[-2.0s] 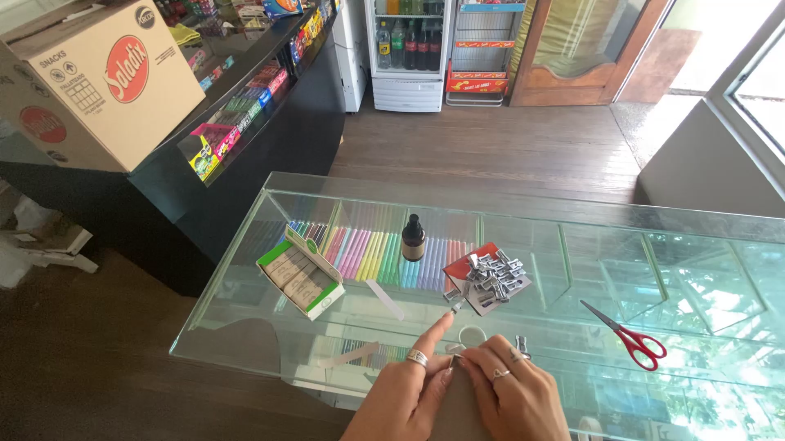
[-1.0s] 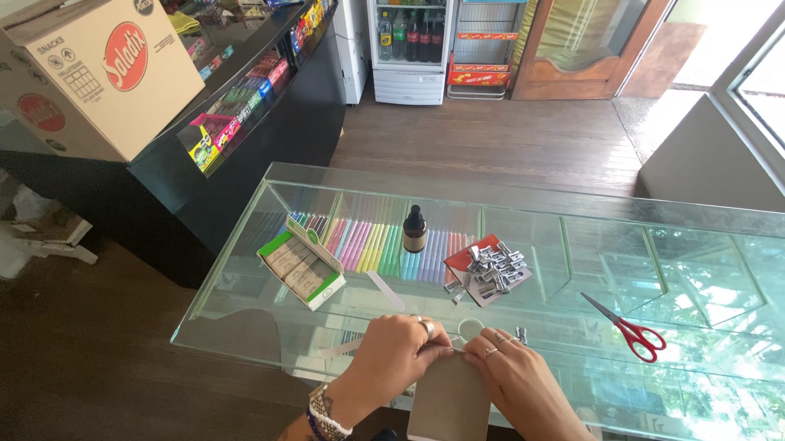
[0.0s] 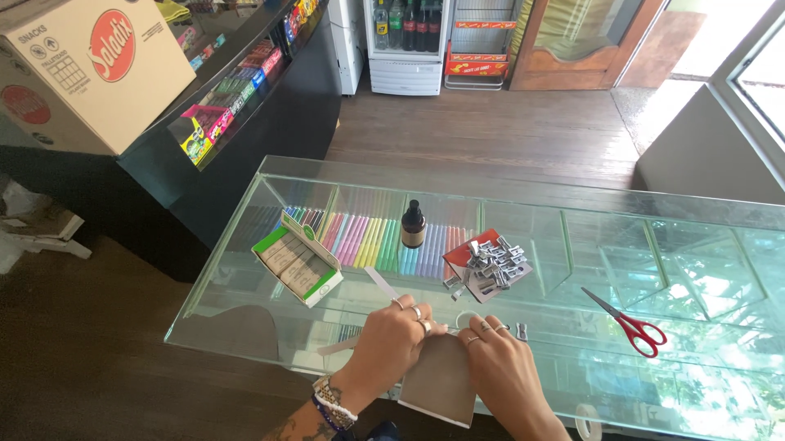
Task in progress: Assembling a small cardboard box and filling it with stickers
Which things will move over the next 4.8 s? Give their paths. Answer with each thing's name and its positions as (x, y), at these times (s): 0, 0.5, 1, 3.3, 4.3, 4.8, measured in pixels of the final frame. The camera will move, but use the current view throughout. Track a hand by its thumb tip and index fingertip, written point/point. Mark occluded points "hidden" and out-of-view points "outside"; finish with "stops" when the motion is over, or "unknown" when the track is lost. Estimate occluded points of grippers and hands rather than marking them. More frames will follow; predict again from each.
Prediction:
small shallow white cardboard box: (438, 377) (438, 375) (435, 374) (471, 347) (431, 322) (431, 322)
left hand: (440, 329)/(434, 334) (401, 321)/(428, 313) (409, 319)/(413, 324) (476, 378)/(457, 378) (537, 430)/(519, 427) (515, 424)/(518, 415)
right hand: (474, 347)/(469, 350) (502, 361)/(490, 340) (475, 344)/(482, 345) unknown

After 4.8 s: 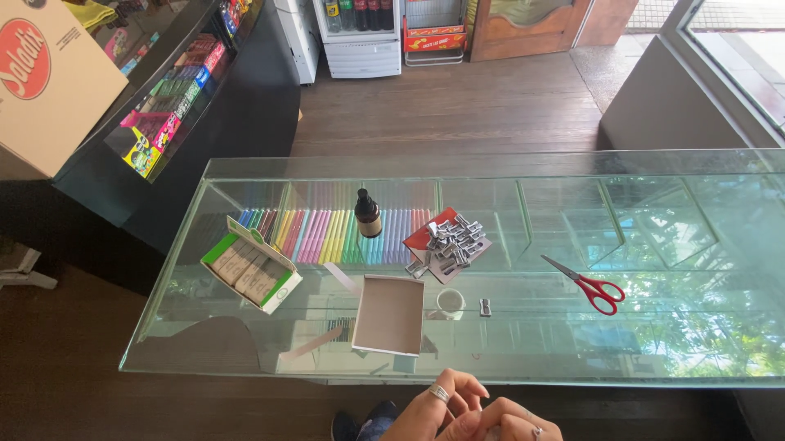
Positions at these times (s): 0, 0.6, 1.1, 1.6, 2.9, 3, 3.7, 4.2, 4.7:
small shallow white cardboard box: (389, 316) (389, 316) (389, 316) (391, 326) (422, 368) (419, 364) (429, 348) (433, 343) (432, 341)
roll of clear tape: hidden (471, 428) (484, 406) (481, 386) (508, 370) stops
left hand: (475, 409)/(484, 396) (450, 410)/(425, 428) (422, 403)/(411, 381) (412, 365)/(412, 371) (436, 375)/(426, 359) (435, 388)/(430, 360) (421, 362)/(408, 370) stops
right hand: (486, 411)/outside (462, 413)/outside (441, 412)/(501, 424) (442, 384)/(492, 404) (461, 382)/(514, 381) (463, 378)/(509, 381) (458, 376)/(515, 381) (460, 375)/(518, 384) (459, 371)/(517, 375)

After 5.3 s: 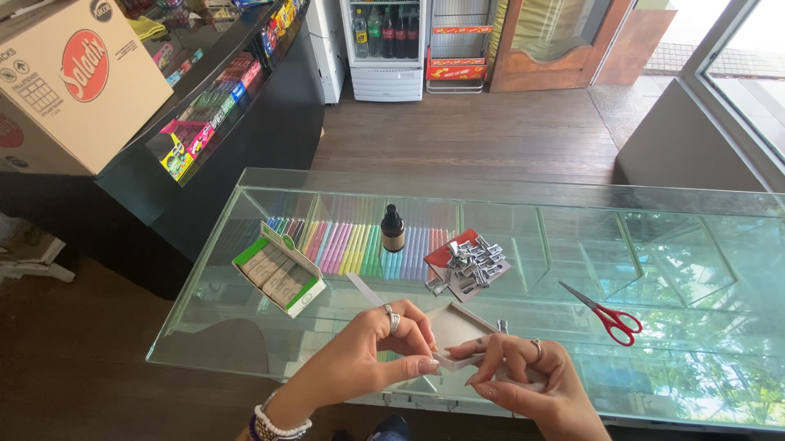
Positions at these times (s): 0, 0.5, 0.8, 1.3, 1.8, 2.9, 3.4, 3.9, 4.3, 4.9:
small shallow white cardboard box: (454, 337) (454, 338) (453, 338) (449, 343) (444, 342) (448, 357) (444, 334) (448, 338) (454, 338) (454, 348)
roll of clear tape: (522, 379) (523, 378) (522, 377) (523, 376) (522, 379) hidden hidden hidden hidden (505, 358)
left hand: (437, 369)/(429, 368) (435, 372)/(425, 370) (437, 371)/(431, 371) (425, 370)/(417, 344) (431, 360)/(435, 350) (434, 360)/(427, 354) (446, 375)/(443, 325) (431, 376)/(454, 362) (443, 389)/(456, 392) (440, 391)/(467, 352)
right hand: (476, 384)/(533, 394) (476, 380)/(533, 390) (473, 378)/(530, 387) (477, 382)/(531, 387) (477, 381)/(534, 394) (475, 368)/(523, 394) (461, 349)/(507, 371) (464, 347)/(501, 371) (470, 350)/(510, 369) (466, 360)/(511, 369)

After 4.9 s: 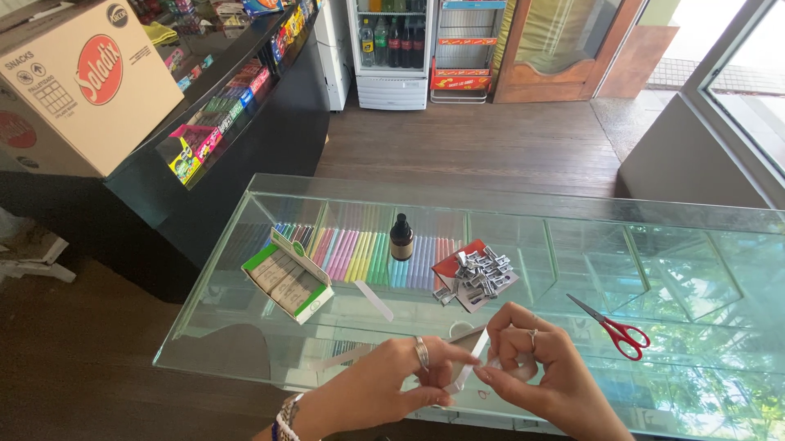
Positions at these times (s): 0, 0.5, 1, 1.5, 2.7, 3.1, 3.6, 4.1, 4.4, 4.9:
small shallow white cardboard box: (464, 358) (458, 345) (438, 343) (427, 356) (429, 348) (430, 348) (431, 346) (433, 342) stops
roll of clear tape: (515, 369) (488, 376) (473, 362) (450, 343) (448, 334) (447, 332) (445, 330) stops
left hand: (450, 401)/(477, 362) (455, 400)/(467, 381) (450, 402)/(450, 377) (436, 393)/(439, 371) (435, 387)/(411, 379) (435, 390)/(431, 385) (436, 389)/(442, 385) (439, 381)/(447, 376) (437, 388)/(446, 376) (445, 378)/(452, 362)
right hand: (475, 370)/(521, 381) (459, 383)/(502, 380) (440, 371)/(485, 362) (420, 363)/(459, 345) (425, 356)/(455, 343) (424, 355)/(448, 348) (421, 359)/(442, 349) (423, 357)/(449, 339) (438, 327)/(447, 333) (444, 311)/(439, 334)

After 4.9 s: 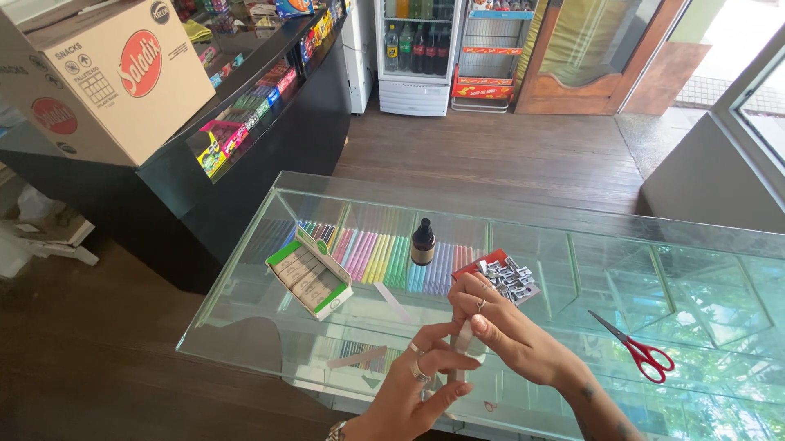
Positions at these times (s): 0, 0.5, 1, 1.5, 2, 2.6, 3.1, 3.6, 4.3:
small shallow white cardboard box: (461, 347) (444, 320) (456, 359) (462, 368) (468, 368) (484, 372) stops
roll of clear tape: (467, 334) (468, 330) (468, 325) (473, 346) (482, 362) (498, 377) (497, 371) (499, 376) (504, 368)
red-handled scissors: (632, 344) (632, 344) (632, 344) (632, 344) (635, 351) (660, 351) (549, 398) (553, 412) (572, 395)
left hand: (467, 385)/(474, 370) (470, 374)/(478, 358) (466, 368)/(468, 345) (475, 390)/(467, 368) (477, 394)/(471, 389) (488, 403)/(470, 401) (494, 400)/(476, 365) (496, 406)/(492, 355) (486, 397)/(487, 374)
right hand: (473, 318)/(462, 341) (482, 315)/(462, 334) (491, 305)/(456, 303) (609, 391)/(649, 358) (667, 385)/(654, 367) (660, 365)/(659, 345) (496, 385)/(509, 361) (517, 378)/(521, 362) (514, 360)/(516, 343)

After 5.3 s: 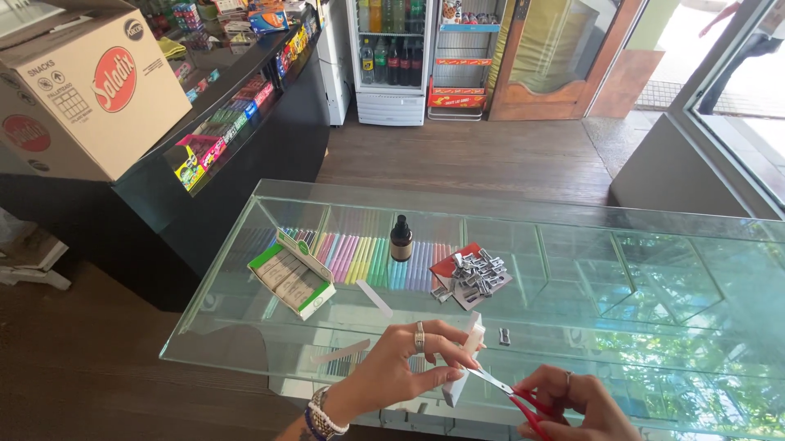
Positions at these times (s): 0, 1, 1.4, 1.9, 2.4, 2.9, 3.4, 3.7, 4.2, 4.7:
small shallow white cardboard box: (460, 371) (466, 376) (471, 368) (476, 370) (470, 372) (476, 377) (497, 400) (519, 403) (516, 410) (516, 410)
roll of clear tape: (473, 336) (483, 333) (469, 312) (475, 307) (477, 311) (484, 330) (507, 371) (510, 382) (502, 385) (504, 388)
red-handled scissors: (515, 394) (527, 402) (601, 360) (580, 342) stops
left hand: (464, 374)/(475, 364) (468, 380)/(482, 361) (463, 374)/(472, 338) (473, 376)/(477, 330) (474, 379)/(482, 330) (482, 395)/(477, 321) (485, 421)/(483, 354) (492, 423)/(489, 357) (483, 430)/(485, 365) (480, 433)/(489, 370)
right hand: (518, 426)/(513, 404) (541, 423)/(526, 401) (608, 380)/(623, 367) (501, 363)/(510, 333) (479, 341)/(488, 343) (497, 351)/(497, 349) (535, 367)/(521, 333) (547, 376)/(538, 382) (565, 415)/(555, 418) (539, 383)/(506, 362)

